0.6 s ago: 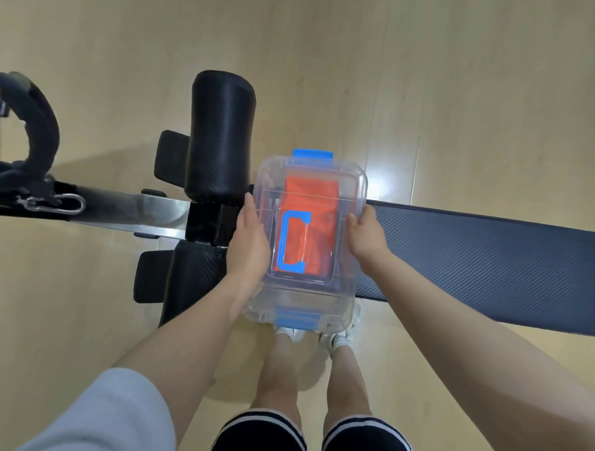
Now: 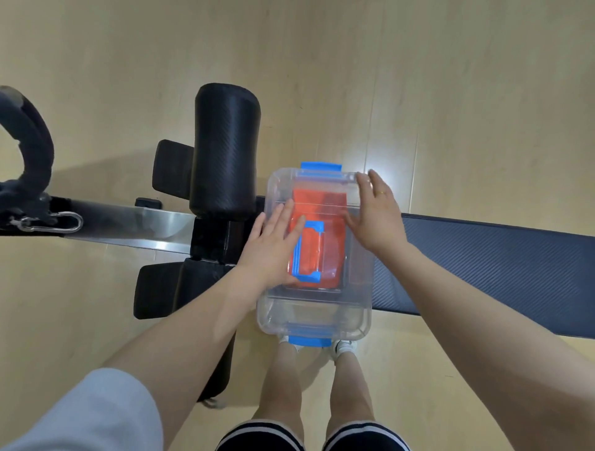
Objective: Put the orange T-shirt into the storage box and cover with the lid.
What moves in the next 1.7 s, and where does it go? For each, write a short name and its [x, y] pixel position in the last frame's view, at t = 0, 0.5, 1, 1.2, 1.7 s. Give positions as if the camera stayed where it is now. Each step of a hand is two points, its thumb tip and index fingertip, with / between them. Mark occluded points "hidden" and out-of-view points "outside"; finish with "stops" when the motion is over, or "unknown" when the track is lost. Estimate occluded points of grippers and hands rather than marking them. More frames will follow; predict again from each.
left hand: [306, 276]/[301, 210] [298, 277]/[300, 211] [283, 279]/[243, 249] [287, 311]/[254, 325] [310, 321]/[308, 327]
right hand: [345, 209]/[363, 171] [320, 180]/[320, 161] [315, 228]/[305, 190] [315, 307]/[296, 268] [330, 302]/[295, 274]

